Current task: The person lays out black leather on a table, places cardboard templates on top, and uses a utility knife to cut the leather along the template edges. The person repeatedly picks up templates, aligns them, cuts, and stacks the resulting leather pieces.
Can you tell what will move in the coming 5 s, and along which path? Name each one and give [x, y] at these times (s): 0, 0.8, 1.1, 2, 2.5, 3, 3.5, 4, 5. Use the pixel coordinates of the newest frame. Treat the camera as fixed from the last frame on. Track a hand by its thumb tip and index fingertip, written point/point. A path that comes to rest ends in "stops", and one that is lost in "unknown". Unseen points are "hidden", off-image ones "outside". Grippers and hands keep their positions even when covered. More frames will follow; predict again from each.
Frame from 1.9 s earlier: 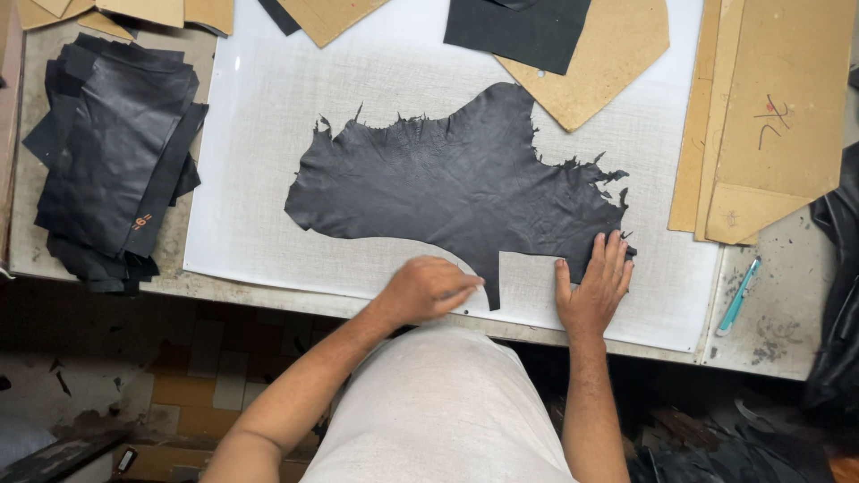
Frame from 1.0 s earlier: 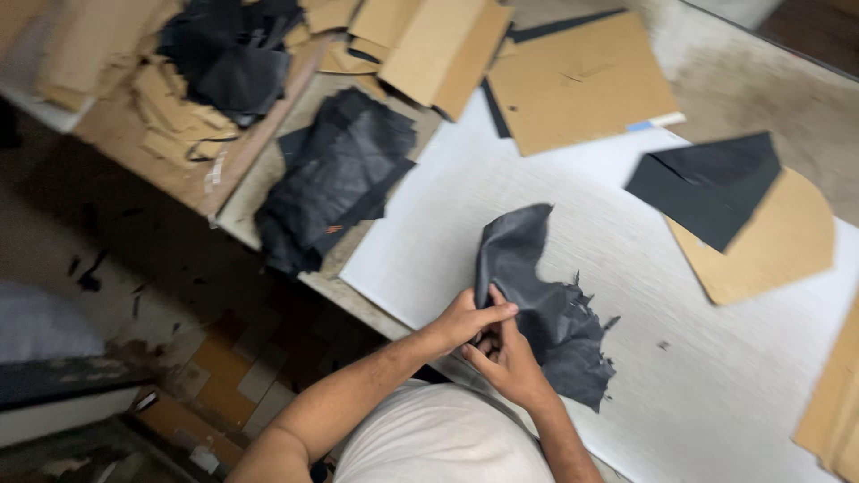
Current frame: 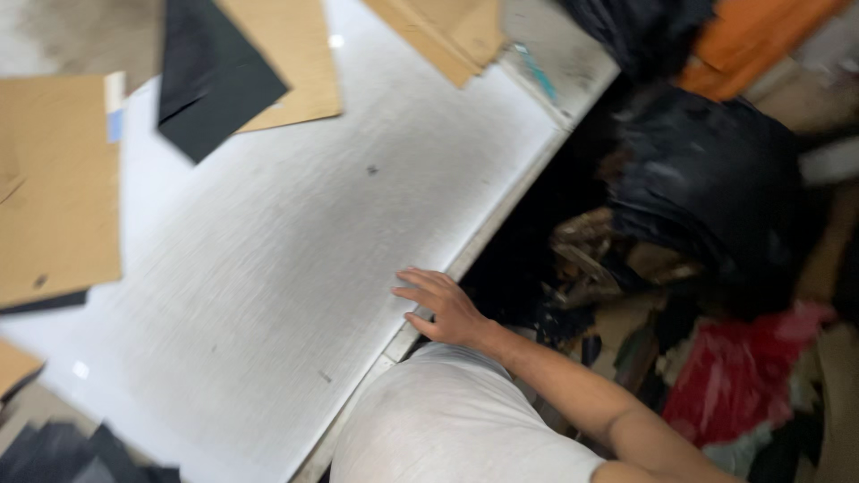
large ragged black leather hide: [705, 168] [716, 160] [754, 153] [288, 178] [277, 185] [186, 241] [166, 395] [113, 224] [234, 213]
left hand: [116, 362]/[68, 353] [340, 376]/[340, 370] [354, 359]/[353, 354] [249, 248]/[225, 234] [312, 222]/[288, 233] [97, 310]/[129, 313] outside outside [187, 414]/[161, 430]
right hand: [410, 317]/[398, 297] [709, 193]/[717, 191] [808, 158]/[811, 155] [410, 129]/[402, 108] [381, 281]/[367, 260] [415, 199]/[411, 204] [312, 308]/[285, 281] [372, 42]/[386, 17] [470, 232]/[463, 225]

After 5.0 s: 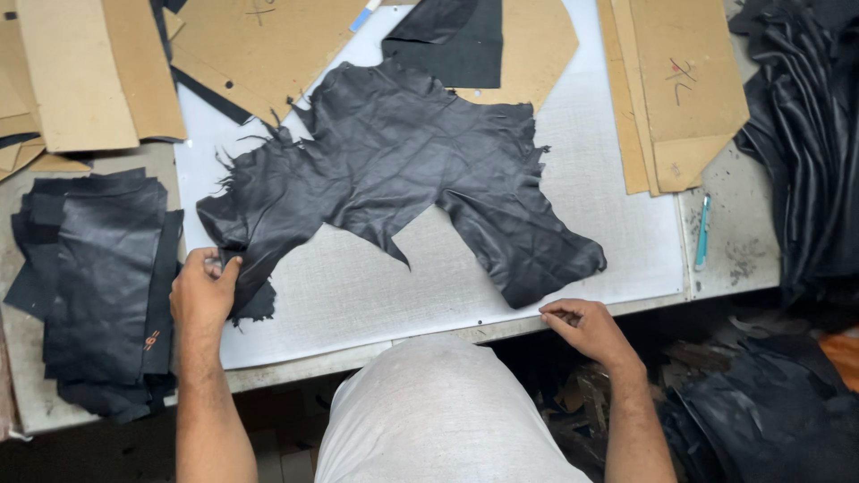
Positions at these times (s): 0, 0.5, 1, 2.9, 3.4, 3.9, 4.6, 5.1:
large ragged black leather hide: [396, 154] [435, 155] [406, 153] [273, 216] [238, 242] [177, 273] outside outside
teal utility knife: [702, 232] [702, 232] [702, 232] hidden [321, 292] [292, 288] [253, 283] [326, 245]
small black leather offcut: hidden hidden hidden hidden hidden [234, 376] [251, 440] [254, 306]
left hand: [240, 261]/[216, 256] [141, 322]/[133, 296] [244, 287]/[219, 275] [210, 353]/[206, 353] [216, 344]/[212, 353] [207, 349]/[203, 360] [253, 422]/[248, 435] [246, 335]/[214, 306]
right hand: [547, 313]/[545, 302] [568, 280]/[600, 263] [569, 263]/[579, 262] [670, 186]/[691, 170] [310, 307]/[285, 293] [290, 334]/[260, 331] [226, 317]/[234, 294] [284, 288]/[278, 276]

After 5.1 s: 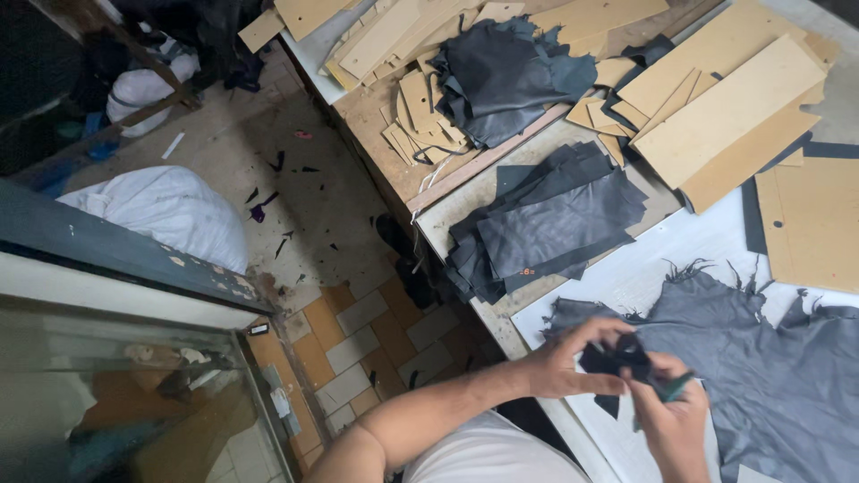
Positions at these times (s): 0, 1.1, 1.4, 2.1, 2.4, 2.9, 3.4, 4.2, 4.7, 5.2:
large ragged black leather hide: [752, 369] [752, 369] [752, 369] outside outside [827, 480] outside [768, 449] [778, 473] [604, 281]
teal utility knife: [675, 386] outside outside outside outside outside outside outside outside hidden
small black leather offcut: [617, 365] [672, 414] outside hidden hidden hidden hidden hidden hidden hidden
left hand: [618, 385]/[619, 342] [588, 397]/[600, 388] [578, 375]/[589, 371] [601, 330]/[576, 324] [589, 333]/[565, 327] [529, 393]/[514, 376] [796, 464]/[830, 448] outside outside [617, 222]/[629, 204]
right hand: [633, 376]/[637, 365] [735, 479]/[760, 480] outside outside outside outside outside outside outside/[826, 482] [723, 479]/[729, 463]

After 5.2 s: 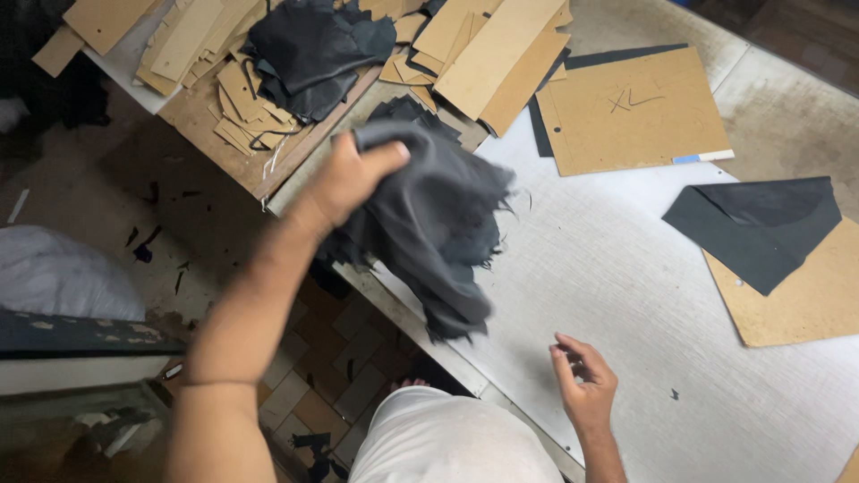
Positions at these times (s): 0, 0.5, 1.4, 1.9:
large ragged black leather hide: [423, 215] outside [304, 41] [293, 19]
left hand: [396, 156]/[406, 138] outside [333, 103]/[315, 33] [274, 21]/outside
right hand: [554, 351]/[557, 336] [552, 350]/[558, 341] [557, 359]/[562, 354] [554, 355]/[559, 349]

